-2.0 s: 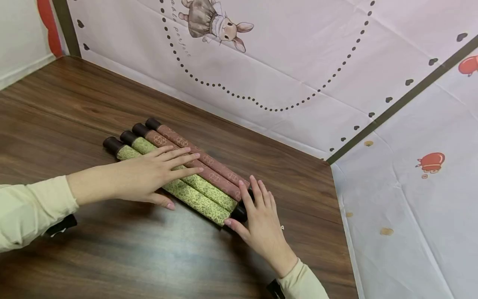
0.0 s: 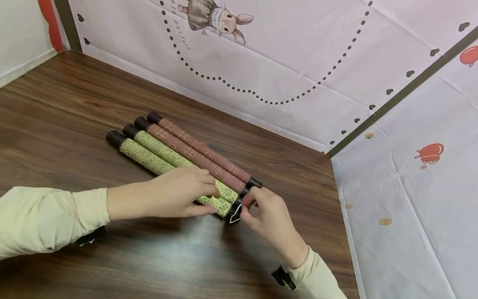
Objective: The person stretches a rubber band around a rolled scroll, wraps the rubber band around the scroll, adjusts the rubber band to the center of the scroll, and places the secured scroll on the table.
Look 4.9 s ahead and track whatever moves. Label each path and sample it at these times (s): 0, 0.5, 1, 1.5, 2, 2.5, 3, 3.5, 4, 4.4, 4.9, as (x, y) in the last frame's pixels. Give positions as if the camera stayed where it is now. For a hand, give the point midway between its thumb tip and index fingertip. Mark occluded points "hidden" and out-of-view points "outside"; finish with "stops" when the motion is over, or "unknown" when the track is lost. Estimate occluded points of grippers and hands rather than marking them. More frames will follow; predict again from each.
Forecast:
green patterned rolled scroll: (177, 173) (177, 173) (177, 173) (177, 173) (177, 173) (177, 173) (177, 173) (178, 172) (170, 180) (172, 181) (173, 196)
white rubber band: (236, 213) (220, 223) (215, 224) (230, 239) (203, 253) (212, 246) (202, 245) (224, 245) (244, 223) (254, 212) (247, 225)
left hand: (208, 204) (202, 222) (195, 214) (190, 279) (188, 241) (181, 260) (184, 239) (182, 178) (169, 181) (175, 185) (174, 195)
right hand: (237, 206) (218, 220) (211, 235) (219, 230) (182, 281) (201, 240) (188, 270) (210, 253) (226, 227) (235, 201) (242, 197)

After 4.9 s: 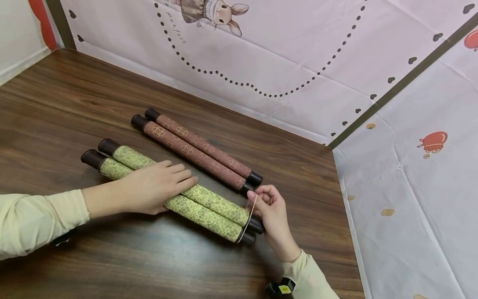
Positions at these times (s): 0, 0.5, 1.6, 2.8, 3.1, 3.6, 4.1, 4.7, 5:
green patterned rolled scroll: (173, 193) (176, 204) (167, 185) (167, 183) (166, 191) (164, 187) stops
white rubber band: (248, 220) (244, 234) (243, 214) (254, 214) (244, 228) (244, 223) stops
right hand: (243, 193) (249, 209) (228, 197) (243, 194) (263, 191) (242, 217) (233, 222) stops

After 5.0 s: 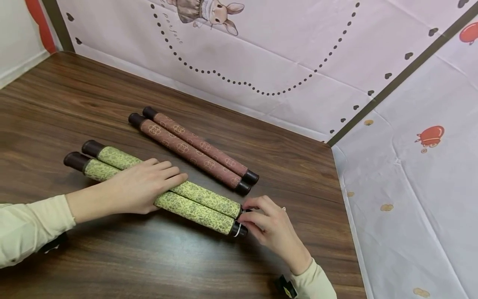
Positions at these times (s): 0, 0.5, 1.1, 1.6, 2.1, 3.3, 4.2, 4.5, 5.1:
green patterned rolled scroll: (161, 188) (162, 189) (161, 190) (161, 190) (162, 193) (163, 214) (163, 209) (165, 209) (152, 194)
white rubber band: (240, 223) (239, 224) (238, 224) (238, 224) (242, 229) (242, 238) (234, 234) (235, 240) (236, 213)
left hand: (165, 190) (164, 191) (163, 191) (163, 191) (163, 190) (160, 205) (166, 201) (167, 199) (161, 189)
right hand: (231, 220) (230, 220) (228, 221) (228, 221) (241, 214) (231, 211) (216, 211) (221, 215) (240, 205)

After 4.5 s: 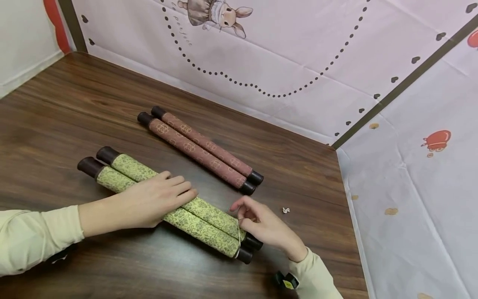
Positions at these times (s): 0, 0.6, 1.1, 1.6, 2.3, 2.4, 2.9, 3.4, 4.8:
green patterned rolled scroll: (172, 206) (159, 191) (159, 191) (161, 192) (160, 175) (161, 170) (163, 167) (155, 182) (190, 197)
white rubber band: (240, 238) (241, 212) (241, 211) (243, 208) (244, 196) (244, 190) (241, 189) (235, 196) (246, 213)
left hand: (173, 197) (168, 187) (166, 187) (169, 187) (167, 175) (167, 170) (168, 167) (160, 181) (165, 189)
right hand: (226, 214) (245, 204) (238, 209) (231, 207) (233, 210) (230, 208) (218, 213) (238, 204) (223, 209)

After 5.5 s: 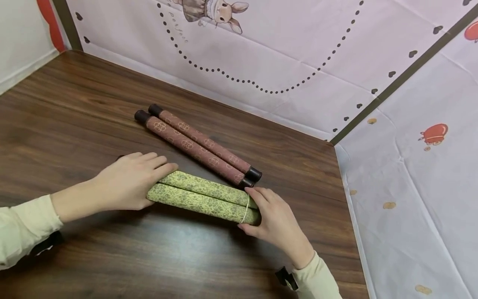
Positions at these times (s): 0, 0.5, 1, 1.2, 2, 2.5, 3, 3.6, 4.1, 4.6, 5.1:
green patterned rolled scroll: (198, 196) (206, 199) (203, 199) (213, 207) (206, 200) (204, 200) (206, 201) (206, 202) (206, 202) (203, 202) (195, 206)
white rubber band: (246, 208) (243, 212) (232, 207) (232, 215) (219, 203) (216, 203) (217, 203) (216, 204) (216, 204) (212, 205) (202, 208)
left hand: (158, 183) (161, 184) (161, 186) (168, 192) (163, 188) (160, 187) (162, 187) (161, 189) (161, 189) (165, 193) (158, 199)
right hand: (230, 204) (227, 206) (223, 206) (212, 208) (225, 205) (232, 207) (233, 208) unknown

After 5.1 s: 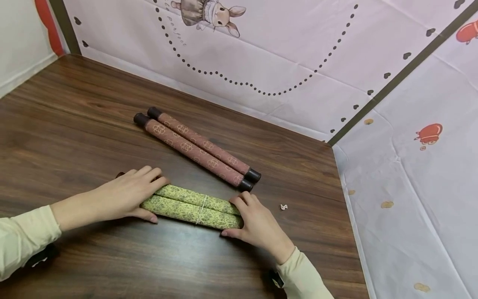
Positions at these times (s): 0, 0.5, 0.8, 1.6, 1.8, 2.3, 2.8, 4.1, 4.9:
white rubber band: (284, 207) (284, 207) (284, 207) (283, 208) (283, 208) (252, 196) (224, 191) (204, 203) hidden
left hand: (158, 202) (157, 202) (158, 202) (157, 202) (159, 201) (187, 192) (191, 197) (190, 202) (192, 210)
right hand: (217, 217) (216, 217) (216, 217) (254, 197) (273, 202) (245, 196) (234, 188) (209, 200) (206, 222)

